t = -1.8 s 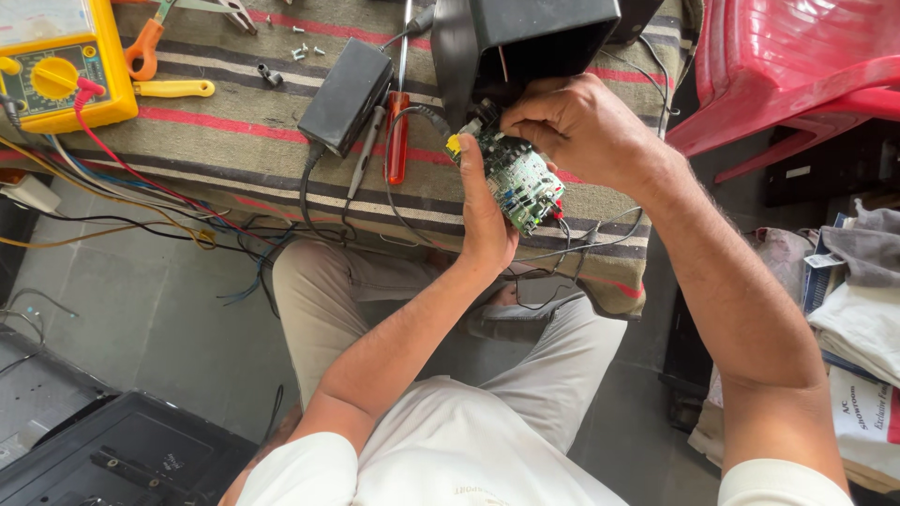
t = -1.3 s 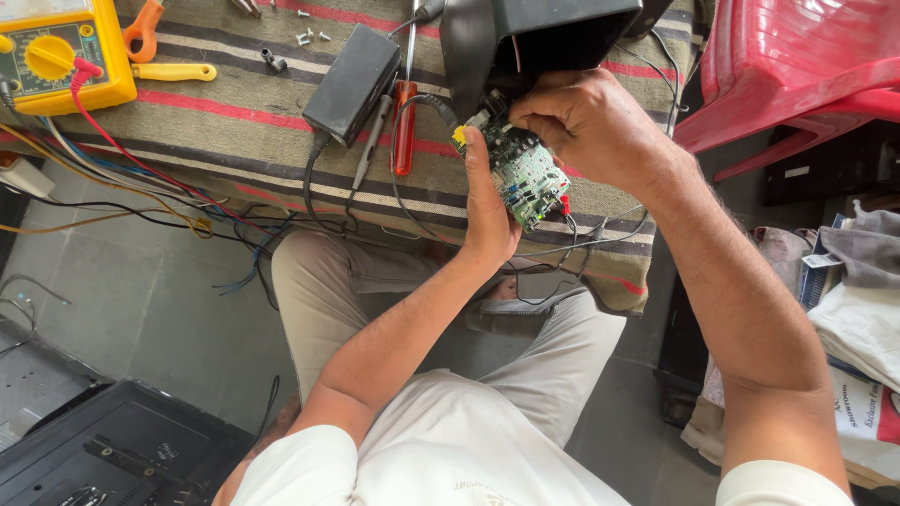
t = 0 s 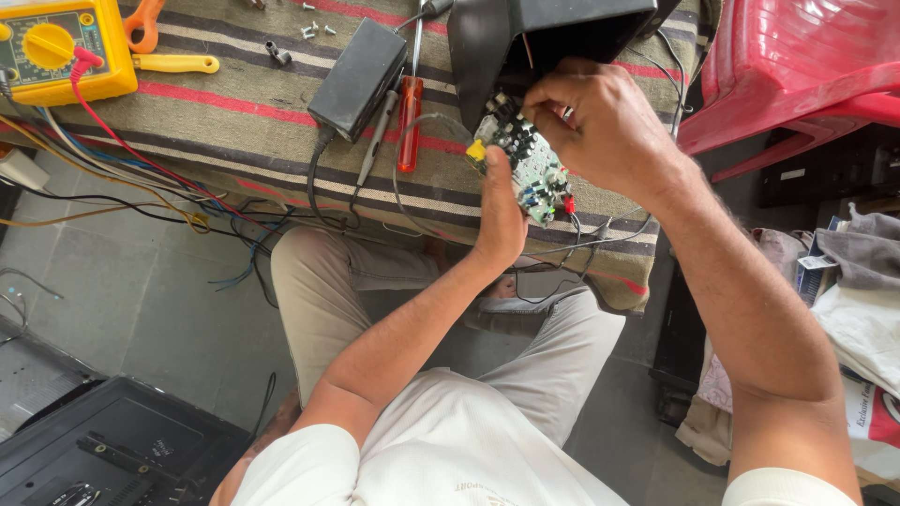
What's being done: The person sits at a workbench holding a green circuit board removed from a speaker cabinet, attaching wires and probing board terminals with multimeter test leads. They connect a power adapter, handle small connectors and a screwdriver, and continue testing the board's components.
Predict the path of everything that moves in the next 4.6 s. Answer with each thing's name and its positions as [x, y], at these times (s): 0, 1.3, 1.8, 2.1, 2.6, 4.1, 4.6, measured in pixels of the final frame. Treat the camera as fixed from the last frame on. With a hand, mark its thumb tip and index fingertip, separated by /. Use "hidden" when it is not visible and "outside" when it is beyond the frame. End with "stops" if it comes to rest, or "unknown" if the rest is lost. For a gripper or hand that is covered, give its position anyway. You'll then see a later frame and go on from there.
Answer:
red and white speaker lead with small connector: [529, 55] [521, 67] [522, 71] [517, 74] [520, 69] [518, 85] [511, 88]
left hand: [489, 151]/[537, 144] [489, 163]/[514, 141] [490, 157]/[534, 146] [488, 159]/[525, 141] [493, 146]/[540, 143] [457, 110]/[533, 109] [448, 108]/[534, 102]
right hand: [536, 115]/[533, 102] [524, 113]/[529, 91] [541, 123]/[538, 110] [523, 114]/[520, 106] [524, 100]/[519, 95] [523, 117]/[520, 107] [517, 113]/[514, 102]

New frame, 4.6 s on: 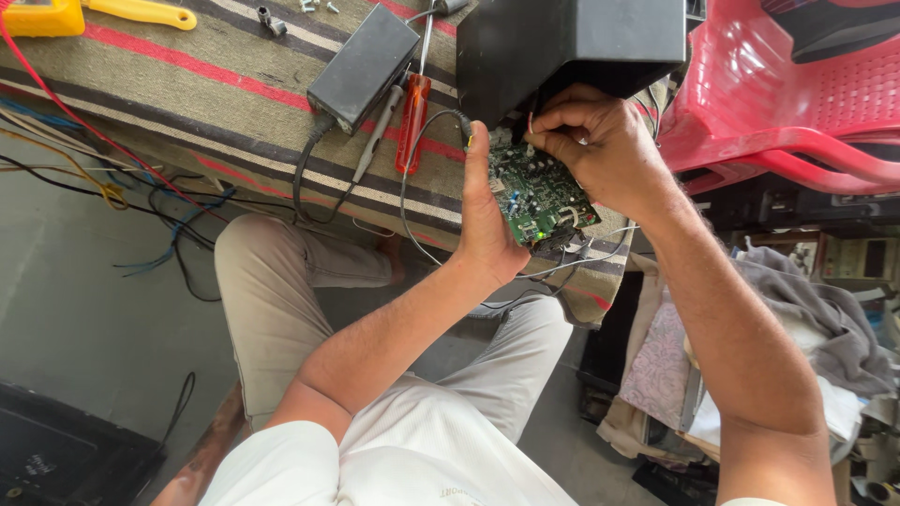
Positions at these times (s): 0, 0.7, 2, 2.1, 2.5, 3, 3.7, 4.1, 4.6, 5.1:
green circuit board: [539, 191] [518, 193] [520, 193] [521, 193] [529, 194] [528, 192] [508, 178] [505, 184] [497, 188] [497, 195]
red and white speaker lead with small connector: [532, 115] [515, 123] [519, 119] [519, 120] [520, 125] [529, 117] [527, 105] stops
thin gray wire: [665, 124] [665, 124] [665, 124] [665, 124] [665, 124] [665, 124] [665, 124] [682, 142] [694, 208] [743, 250]
left hand: [472, 125]/[554, 134] [457, 120]/[531, 130] [466, 124]/[529, 122] [468, 123]/[531, 125] [477, 123]/[539, 135] [483, 121]/[546, 124] [477, 153]/[518, 144] [458, 150]/[512, 131] [450, 161]/[509, 140] [464, 166]/[502, 139]
right hand: [532, 140]/[531, 129] [518, 142]/[518, 133] [528, 141]/[526, 131] [526, 141]/[524, 130] [529, 141]/[524, 126] [535, 139]/[541, 132] [700, 153]/[705, 132] [678, 150]/[678, 149] [718, 256]/[714, 256] [791, 309]/[794, 305]

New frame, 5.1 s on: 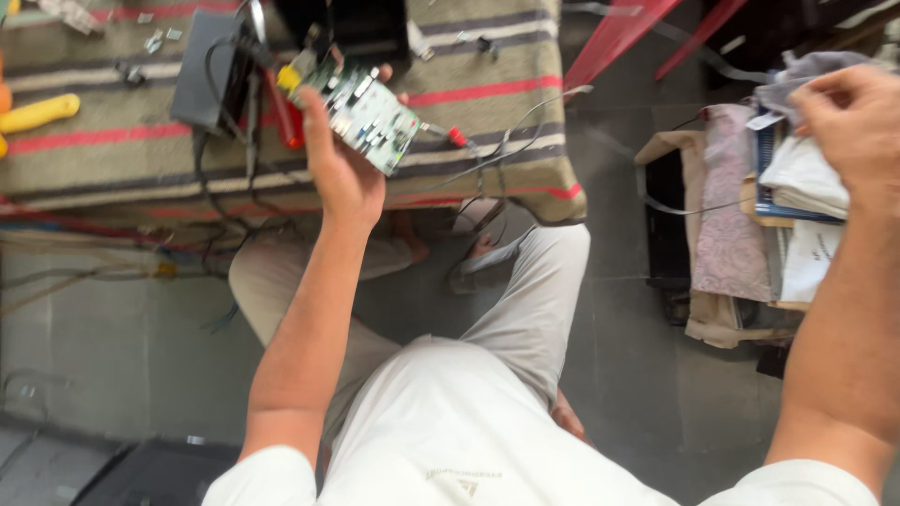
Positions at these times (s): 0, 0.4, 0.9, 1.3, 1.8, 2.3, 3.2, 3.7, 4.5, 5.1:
green circuit board: [363, 115] [351, 110] [345, 111] [347, 112] [359, 99] [355, 76] [364, 60] stops
thin gray wire: [703, 53] [642, 88] outside outside outside outside outside hidden hidden hidden
RCA cable with red and white plugs: [457, 138] [457, 138] [457, 138] [457, 138] [443, 137] [454, 139] [424, 33] [384, 36] [385, 44] [389, 44]
left hand: [301, 100]/[346, 61] [312, 92]/[349, 73] [298, 97]/[350, 77] [299, 99]/[351, 80] [353, 107]/[344, 58] [407, 117]/[317, 23] [424, 103]/[303, 4] [420, 106]/[304, 7] [423, 109]/[301, 12] [425, 112]/[301, 20]
right hand: [786, 91]/[791, 86] [695, 95]/[713, 83] [500, 183]/[514, 162] [488, 166]/[499, 145] [462, 158]/[466, 142] [467, 144]/[466, 134] [426, 33]/[412, 5] [386, 33]/[365, 17] [374, 35]/[376, 21] [368, 35]/[396, 34]

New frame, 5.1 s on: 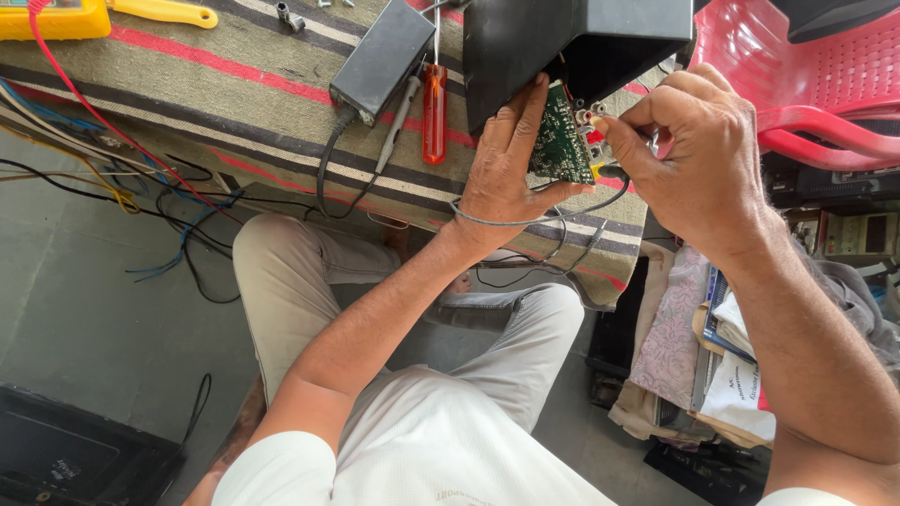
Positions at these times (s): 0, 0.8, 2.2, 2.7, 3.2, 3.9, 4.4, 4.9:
green circuit board: [562, 138] [562, 138] [563, 140] [563, 140] [563, 141] [559, 140] [548, 141] [543, 152]
thin gray wire: hidden hidden hidden hidden hidden hidden [649, 135] [633, 160]
RCA cable with red and white plugs: [596, 134] [594, 135] [596, 136] [595, 137] [594, 139] [587, 131] [580, 113] [580, 113]
left hand: [590, 196]/[540, 81] [589, 196]/[538, 79] [592, 198]/[539, 81] [592, 198]/[539, 80] [591, 200]/[539, 82] [591, 197]/[537, 81] [573, 195]/[540, 90] [505, 145]/[553, 119]
right hand: [605, 128]/[630, 139] [605, 129]/[633, 144] [608, 128]/[634, 142] [604, 131]/[632, 143] [599, 140]/[623, 139] [591, 130]/[607, 129] [672, 195]/[668, 206] [593, 244]/[612, 232]

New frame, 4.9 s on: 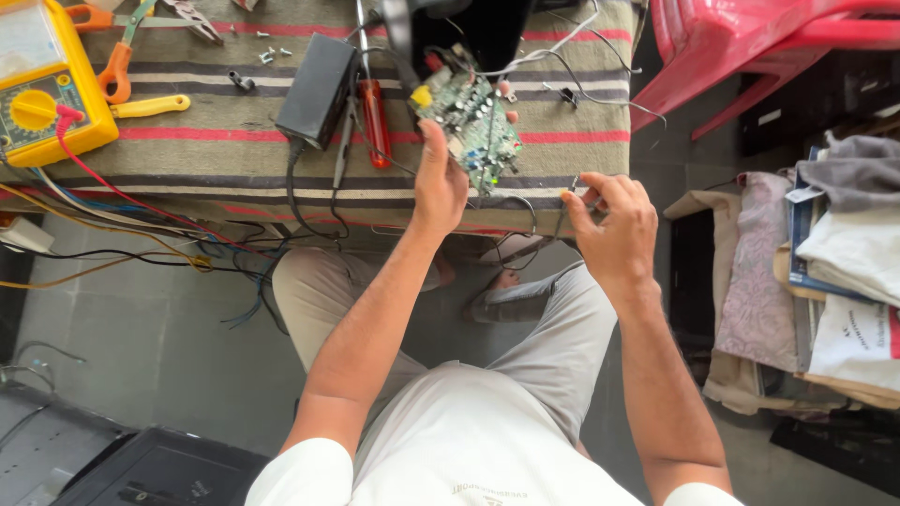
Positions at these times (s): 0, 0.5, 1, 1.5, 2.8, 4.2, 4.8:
black audio cable with jack plug: [571, 193] [571, 195] [587, 196] [508, 198] [506, 190] [528, 181] [525, 183]
left hand: [423, 124]/[472, 86] [398, 118]/[474, 84] stops
right hand: [566, 198]/[583, 180] [558, 202]/[574, 192] [583, 198]/[589, 191] [508, 205]/[520, 188] [501, 186]/[505, 187] [522, 190]/[538, 178] [523, 183]/[533, 172]

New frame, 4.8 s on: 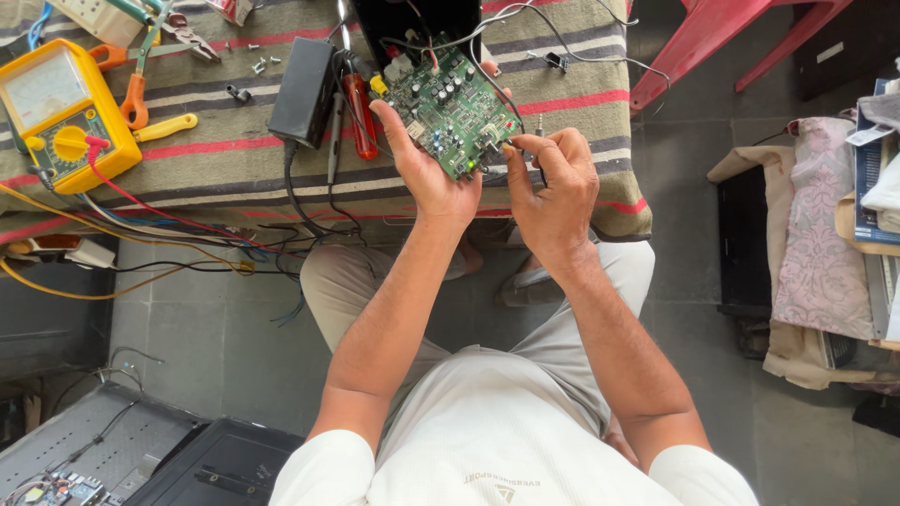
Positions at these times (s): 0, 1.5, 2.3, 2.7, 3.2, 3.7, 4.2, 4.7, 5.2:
green circuit board: [449, 107] [450, 110] [454, 109] [457, 108] [457, 106] [455, 111] [440, 91] [447, 85] [453, 78]
black audio cable with jack plug: [509, 150] [503, 169] [489, 176] [492, 176] [496, 171] [501, 171] [563, 138] [551, 124] [438, 10]
left hand: [371, 104]/[445, 55] [376, 109]/[452, 62] [378, 109]/[451, 57] [380, 110]/[455, 57] [385, 113]/[449, 58] [389, 115]/[448, 88] [489, 122]/[403, 43] [505, 114]/[395, 36] [500, 113]/[398, 37]
right hand: [509, 151]/[517, 139] [508, 150]/[512, 141] [479, 182]/[490, 173] [481, 182]/[493, 172] [487, 179]/[497, 170] [493, 175]/[497, 169] [559, 149]/[566, 132] [558, 126]/[556, 115] [441, 12]/outside

